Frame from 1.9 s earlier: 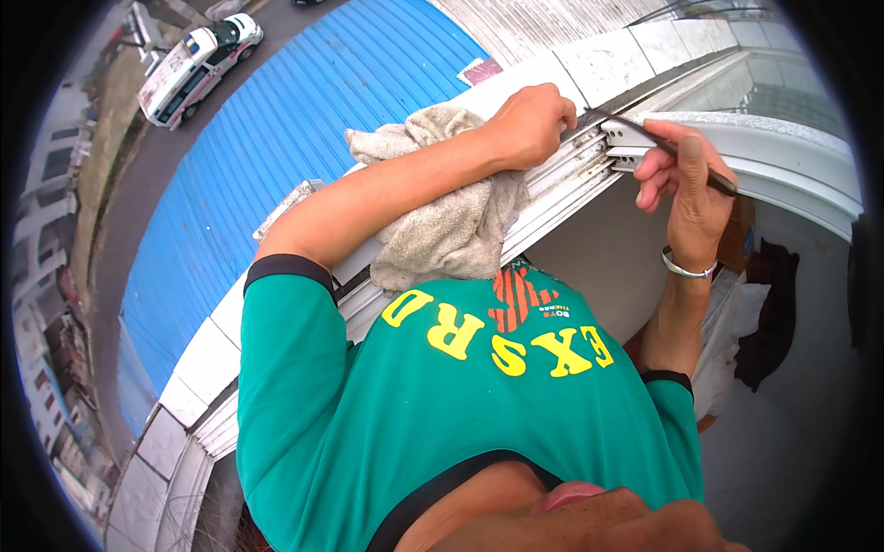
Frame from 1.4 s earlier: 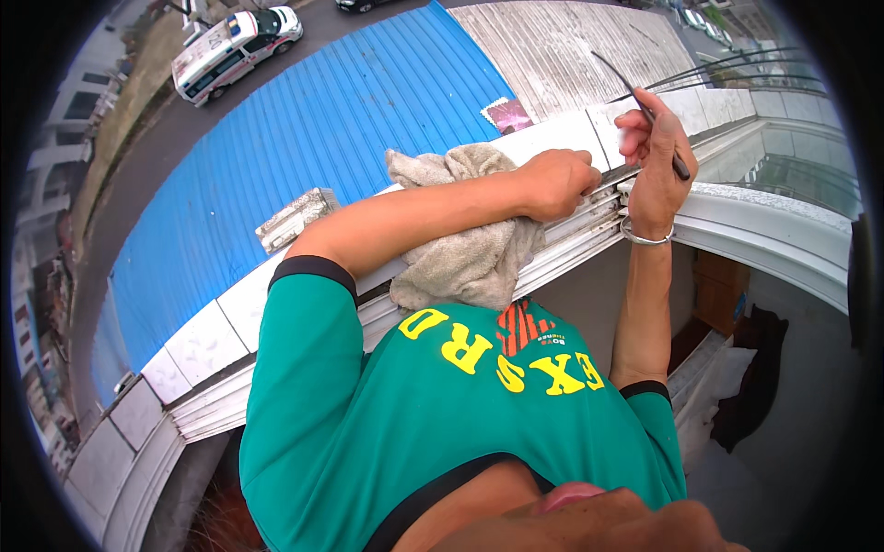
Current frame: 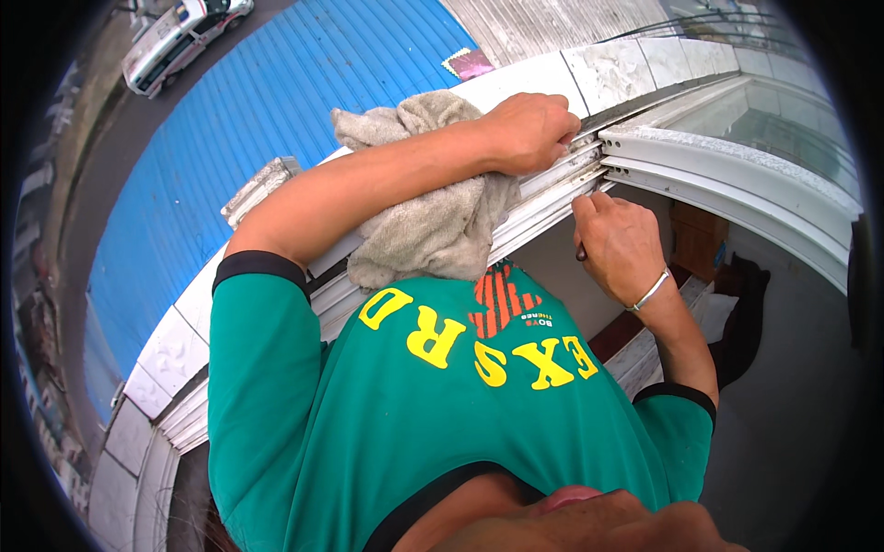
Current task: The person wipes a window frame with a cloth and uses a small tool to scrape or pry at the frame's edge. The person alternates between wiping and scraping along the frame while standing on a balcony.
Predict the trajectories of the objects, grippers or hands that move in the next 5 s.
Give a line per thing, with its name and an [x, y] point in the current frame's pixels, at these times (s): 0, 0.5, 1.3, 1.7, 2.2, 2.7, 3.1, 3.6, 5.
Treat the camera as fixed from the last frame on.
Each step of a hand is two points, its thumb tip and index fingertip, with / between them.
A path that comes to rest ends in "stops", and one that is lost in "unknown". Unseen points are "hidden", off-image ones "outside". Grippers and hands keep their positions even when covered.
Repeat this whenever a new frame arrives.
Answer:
thin dark scraping tool: [586, 228] [592, 227] [582, 221] [559, 236] [562, 227] [583, 210] [545, 218] [571, 208] [573, 192]
right hand: [583, 238]/[588, 226] [582, 246]/[589, 236] [561, 234]/[576, 226] [556, 232]/[563, 229] [556, 235]/[564, 234] [573, 217]/[583, 211] [540, 228]/[545, 227] [562, 221]/[571, 214] [567, 205]/[569, 198]

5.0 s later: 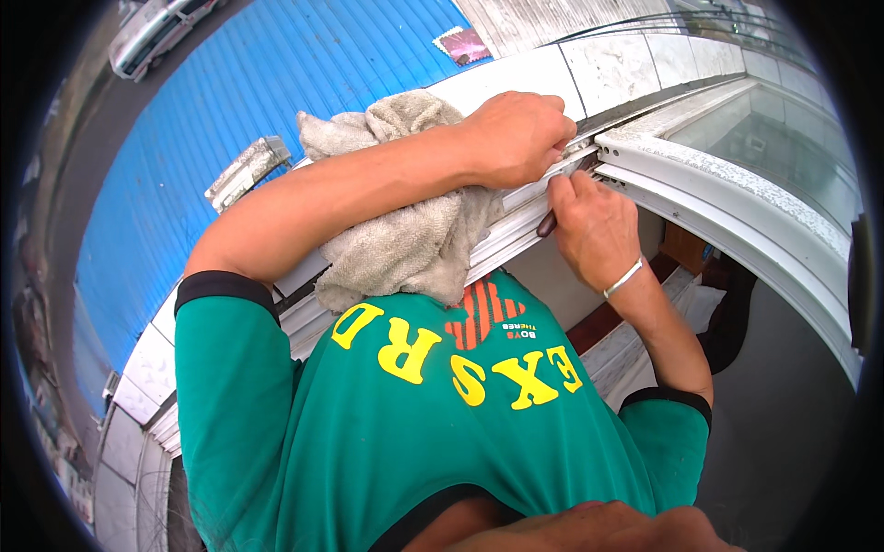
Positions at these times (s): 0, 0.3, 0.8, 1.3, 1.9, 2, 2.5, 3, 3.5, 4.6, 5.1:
beige cleaning cloth: [401, 214] [401, 214] [401, 214] [401, 214] [529, 246] [533, 217] [444, 176] [445, 176] [435, 197] [422, 216] [435, 197]
thin dark scraping tool: [564, 201] [571, 208] [530, 235] [590, 252] [590, 254] [613, 261] [641, 241] [605, 184] [596, 172] [601, 216] [608, 162]
left hand: [552, 154]/[552, 148] [552, 154]/[552, 148] [546, 154]/[550, 149] [521, 148]/[520, 128] [639, 145]/[581, 115] [668, 121]/[623, 96] [578, 128]/[583, 113] [589, 130]/[589, 123] [525, 182]/[540, 154] [492, 185]/[508, 184] [515, 182]/[537, 168]
right hand: [556, 215]/[559, 208] [564, 219]/[569, 212] [529, 244]/[536, 244] [572, 262]/[573, 233] [573, 233]/[580, 203] [602, 240]/[601, 209] [659, 274]/[647, 219] [607, 175]/[605, 167] [584, 164]/[579, 145] [611, 200]/[606, 175] [606, 139]/[592, 126]

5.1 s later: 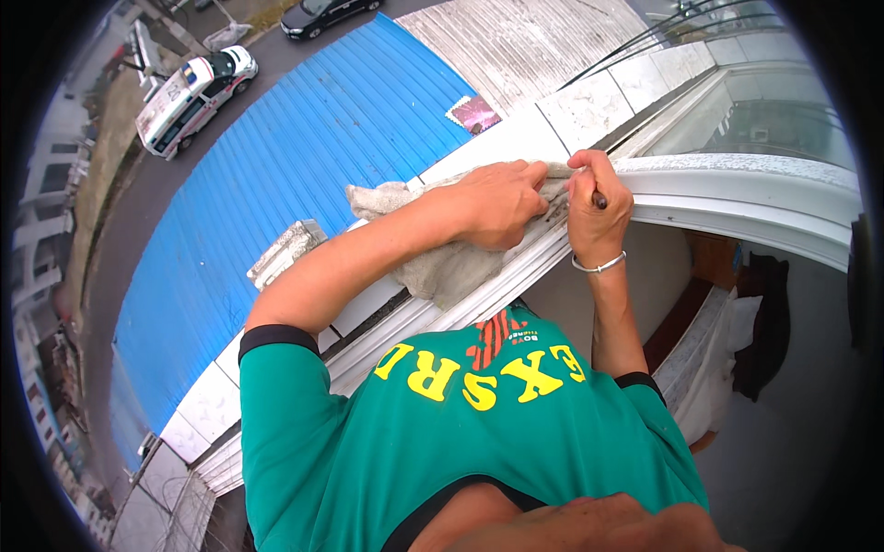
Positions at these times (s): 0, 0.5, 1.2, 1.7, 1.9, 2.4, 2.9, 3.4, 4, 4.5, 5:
beige cleaning cloth: [453, 251] [452, 257] [452, 253] [452, 248] [444, 250] [442, 247] [435, 223] [411, 244] [388, 287] [353, 279] [414, 251]
thin dark scraping tool: [591, 193] [584, 210] [589, 220] [604, 218] [590, 237] [597, 189] [598, 214] [569, 224] [522, 211] [579, 173] [624, 221]
left hand: [519, 229]/[536, 213] [519, 241]/[536, 212] [514, 244]/[531, 216] [521, 241]/[534, 212] [511, 239]/[524, 216] [515, 219]/[531, 211] [513, 220]/[525, 201] [487, 239]/[495, 223] [433, 255]/[439, 226] [329, 206]/[337, 190] [446, 262]/[470, 243]
right hand: [584, 174]/[571, 166] [561, 191]/[562, 170] [613, 187]/[586, 201] [643, 204]/[614, 209] [621, 226]/[595, 224] [599, 146]/[581, 165] [638, 176]/[612, 194] [612, 183]/[594, 201] [565, 143]/[557, 165] [671, 144]/[616, 152] [696, 225]/[652, 214]

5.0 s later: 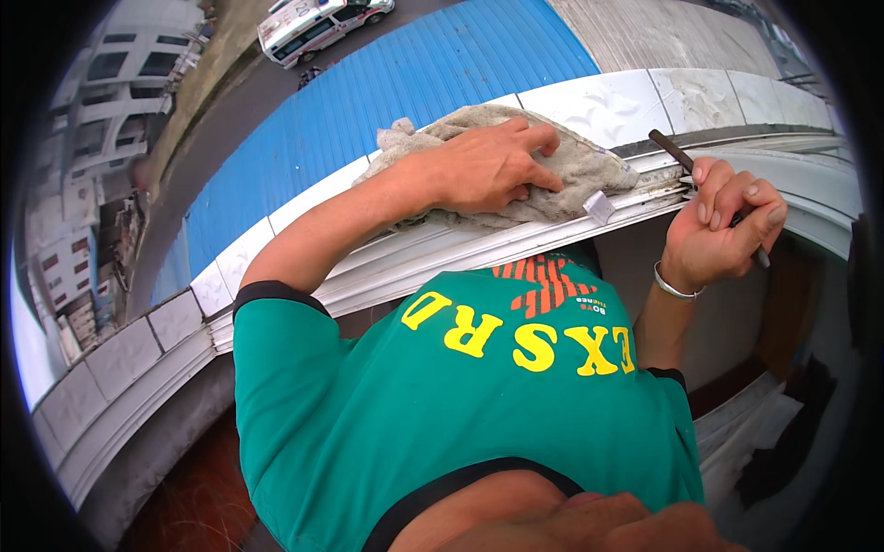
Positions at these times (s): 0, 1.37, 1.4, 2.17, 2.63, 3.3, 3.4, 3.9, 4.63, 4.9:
beige cleaning cloth: [497, 168] [509, 145] [507, 142] [511, 142] [512, 140] [523, 141] [523, 136] [515, 141] [457, 146] [565, 155]
thin dark scraping tool: [716, 190] [650, 176] [651, 182] [642, 210] [642, 184] [656, 187] [662, 175] [661, 160] [593, 180] [721, 213]
left hand: [526, 191]/[556, 182] [595, 218]/[619, 203] [588, 220]/[612, 206] [591, 224]/[612, 203] [610, 233]/[627, 199] [624, 227]/[634, 203] [615, 226]/[629, 206] [614, 228]/[635, 205] [504, 210]/[516, 217] [576, 121]/[599, 123]
right hand: [788, 222]/[746, 194] [642, 131]/[644, 152] [633, 137]/[634, 157] [617, 182]/[628, 181] [626, 153]/[634, 159] [637, 149]/[639, 158] [637, 135]/[642, 154] [646, 122]/[655, 143] [616, 120]/[596, 156] [785, 214]/[754, 214]

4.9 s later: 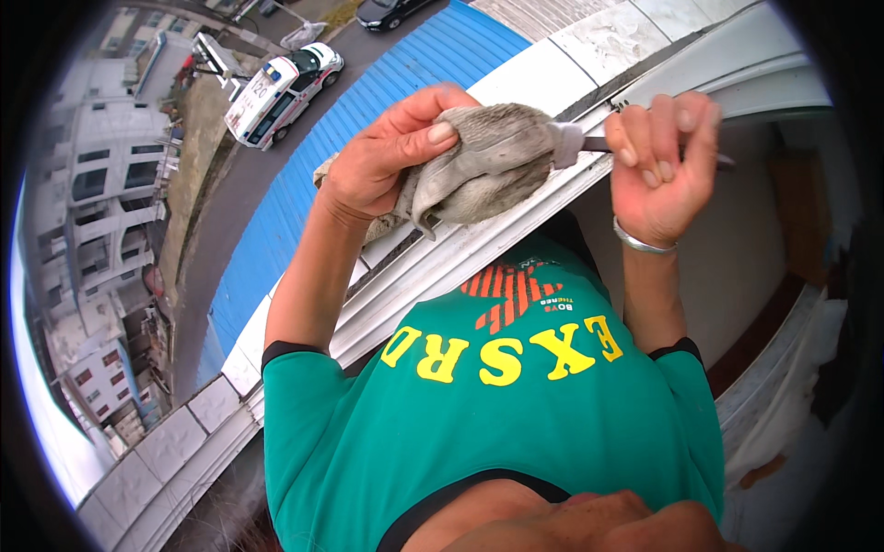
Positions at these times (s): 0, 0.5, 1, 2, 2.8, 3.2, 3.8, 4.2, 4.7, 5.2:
beige cleaning cloth: [456, 168] [433, 179] [422, 185] [422, 187] [422, 186] [422, 186] [425, 185] [422, 181] [420, 175] [413, 182]
thin dark scraping tool: [649, 149] [702, 233] [600, 170] [591, 226] [588, 205] [574, 176] [596, 230] [600, 224] [591, 211] [588, 180]
left hand: [452, 134]/[477, 125] [574, 225]/[592, 202] [560, 222]/[583, 193] [537, 237]/[555, 219] [551, 233]/[565, 216] [566, 229]/[567, 211] [560, 239]/[577, 216] [558, 245]/[582, 215] [564, 243]/[560, 216] [567, 241]/[575, 206]
right hand: [721, 113]/[684, 132] [761, 243]/[717, 217] [570, 139]/[579, 151] [534, 297]/[545, 249] [533, 209]/[534, 201] [530, 175]/[541, 169] [555, 233]/[574, 222] [558, 224]/[576, 217] [550, 213]/[563, 210] [545, 183]/[564, 180]

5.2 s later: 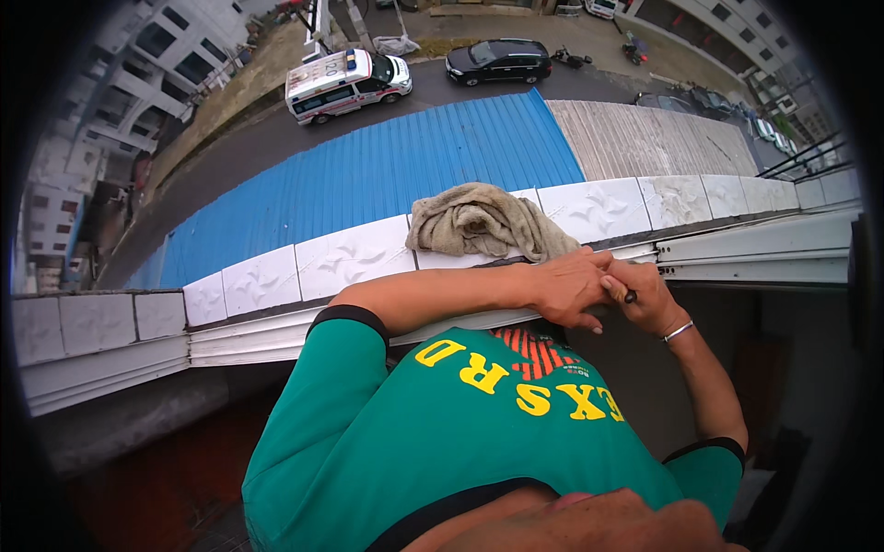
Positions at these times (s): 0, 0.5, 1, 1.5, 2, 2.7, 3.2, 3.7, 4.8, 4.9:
beige cleaning cloth: [490, 228] [486, 226] [485, 226] [484, 232] [410, 219] [485, 260] [510, 266] [532, 240] [610, 282] [606, 282]
thin dark scraping tool: [630, 293] [615, 264] [606, 290] [518, 328] [501, 380] [558, 321] [578, 298] hidden [721, 263] [731, 272]
left hand: [589, 332]/[604, 309] [574, 342]/[601, 312] [556, 335]/[588, 314] [509, 305]/[537, 283] [425, 233]/[446, 200] [527, 262]/[541, 235] [568, 227]/[541, 240] [474, 233]/[513, 181] [610, 296]/[617, 288] [580, 277]/[588, 261]
right hand: [600, 281]/[611, 286] [588, 259]/[601, 271] [574, 292]/[593, 295] [477, 334]/[507, 331] [453, 453]/[470, 406] [630, 384]/[626, 382] [564, 295]/[575, 275] [653, 183]/[654, 175] [715, 242]/[720, 223] [725, 251]/[729, 232]

